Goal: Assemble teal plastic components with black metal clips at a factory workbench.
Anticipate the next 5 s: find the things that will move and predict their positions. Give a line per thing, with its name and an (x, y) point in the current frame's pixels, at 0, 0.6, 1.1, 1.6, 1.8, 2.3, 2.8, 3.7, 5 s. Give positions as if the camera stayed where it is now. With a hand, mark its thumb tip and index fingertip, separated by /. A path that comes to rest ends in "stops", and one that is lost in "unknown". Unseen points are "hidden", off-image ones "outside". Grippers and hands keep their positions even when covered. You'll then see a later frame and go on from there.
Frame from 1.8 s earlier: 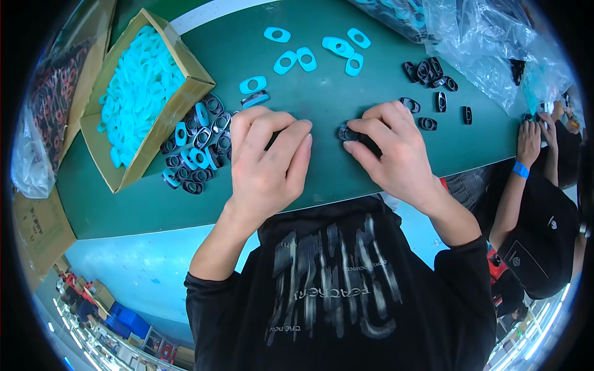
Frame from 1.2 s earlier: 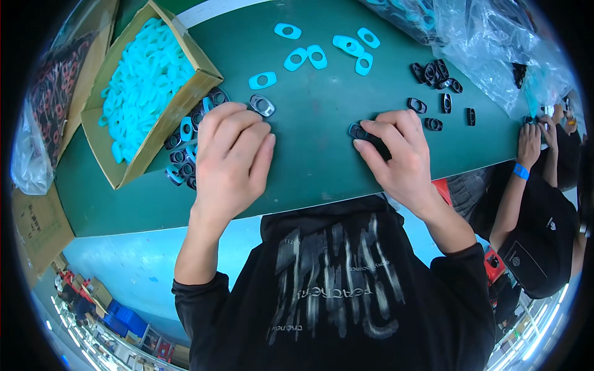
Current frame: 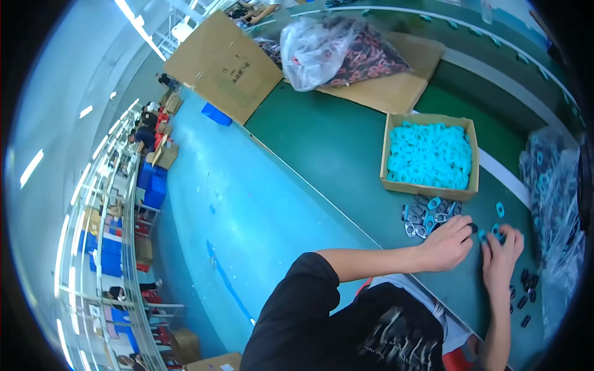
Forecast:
teal oval plastic piece: (483, 236) (483, 236) (483, 236) (483, 236) (483, 236) (483, 236) (475, 277) (480, 278) hidden
black oval clip: hidden hidden (510, 301) (508, 302) (507, 303) (500, 297) (500, 295) (488, 300) (492, 280)
black oval clip: (515, 282) (515, 282) (515, 282) (515, 282) (515, 282) (515, 282) (515, 282) (515, 282) (499, 301)
left hand: (463, 252)/(464, 244) (485, 290)/(495, 247) (479, 253)/(494, 235) (477, 252)/(489, 251) (480, 258)/(491, 257) (481, 266)/(493, 260) (474, 275)/(484, 270) (473, 285)/(485, 279) (473, 280)/(488, 276)
right hand: (488, 248)/(492, 237) (489, 308)/(516, 290) (496, 304)/(512, 289) (498, 308)/(507, 299) (495, 306)/(508, 298) (488, 303)/(500, 291) (488, 303)/(500, 290) (474, 309)/(490, 298) (489, 311)/(497, 307)

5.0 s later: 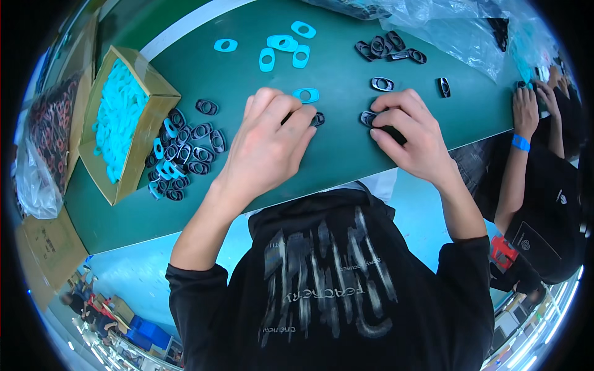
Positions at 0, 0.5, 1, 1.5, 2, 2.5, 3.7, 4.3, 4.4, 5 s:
teal oval plastic piece: (266, 59) (266, 59) (266, 59) (266, 59) (266, 59) (266, 59) (266, 59) (284, 89) (320, 120) (330, 122)
black oval clip: (316, 119) (312, 118) (314, 120) (305, 123) (305, 123) (305, 127) (259, 114) hidden hidden hidden
black oval clip: (369, 119) (367, 118) (315, 95) (306, 93) (314, 98) (317, 98) hidden hidden hidden hidden
black oval clip: (381, 83) (381, 83) (331, 92) hidden hidden hidden (398, 106) (374, 115) (369, 118) (366, 116)
left hand: (305, 133)/(314, 112) (303, 131)/(308, 112) (306, 133)/(312, 113) (286, 137)/(284, 119) (293, 139)/(288, 125) (306, 138)/(303, 124) (275, 135)/(276, 116) (276, 103)/(274, 94) (302, 127)/(309, 112) (318, 137)/(323, 117)
right hand: (377, 131)/(380, 122) (374, 131)/(372, 111) (334, 103)/(324, 83) (315, 102)/(306, 84) (325, 106)/(321, 89) (328, 107)/(324, 90) (389, 107)/(392, 85) (374, 131)/(367, 113) (374, 130)/(367, 106) (367, 133)/(368, 105)

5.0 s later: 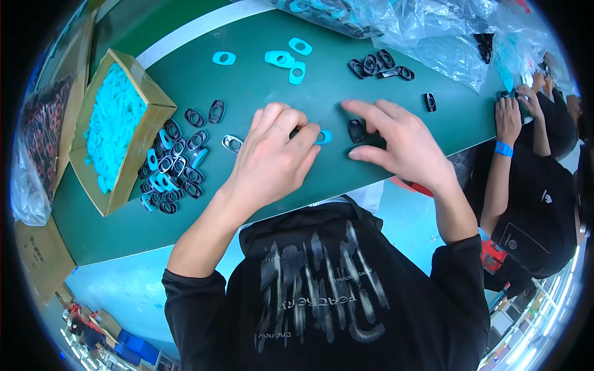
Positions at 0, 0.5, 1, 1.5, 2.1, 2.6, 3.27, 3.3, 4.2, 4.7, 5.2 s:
teal oval plastic piece: (297, 72) (297, 72) (297, 72) (297, 72) (297, 72) (339, 130) hidden hidden hidden hidden hidden
teal oval plastic piece: (282, 59) (282, 59) (282, 59) (282, 59) (282, 59) (282, 59) (282, 59) (282, 59) (282, 59) (293, 64) (332, 132)
black oval clip: (356, 130) (358, 134) (321, 137) (318, 139) hidden hidden hidden hidden hidden hidden hidden
black oval clip: (430, 102) (430, 102) (430, 102) (430, 102) (426, 112) (394, 125) (332, 132) (330, 132) (279, 127) hidden hidden
black oval clip: (388, 72) (388, 72) (388, 72) (388, 72) (388, 72) (388, 72) (388, 72) (388, 72) (383, 75) (362, 116) (359, 123)
left hand: (310, 151)/(315, 132) (275, 119)/(271, 102) (267, 109)/(262, 97) (288, 128)/(288, 111) (270, 128)/(265, 108) (323, 138)/(328, 121) (315, 121)/(321, 109) (312, 116)/(317, 103) (268, 139)/(271, 123) (283, 78)/(283, 69) (314, 146)/(326, 128)
right hand: (357, 147)/(358, 119) (359, 145)/(362, 124) (327, 147)/(325, 129) (323, 150)/(323, 127) (414, 112)/(416, 99) (390, 140)/(383, 115) (341, 142)/(340, 123) (338, 143)/(337, 123) (389, 82)/(390, 71) (378, 123)/(375, 103) (365, 118)/(361, 108)

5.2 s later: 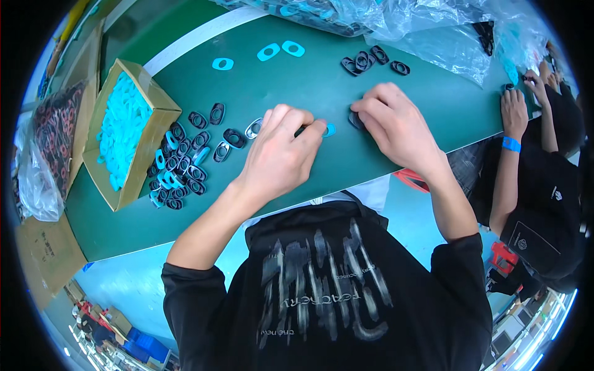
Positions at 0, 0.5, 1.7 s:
black oval clip: (356, 121) (354, 126) (329, 133)
left hand: (313, 144)/(323, 126) (244, 132)/(247, 118) (297, 128)/(299, 120)
right hand: (362, 116)/(357, 106) (356, 137)/(351, 118) (336, 144)/(327, 127)

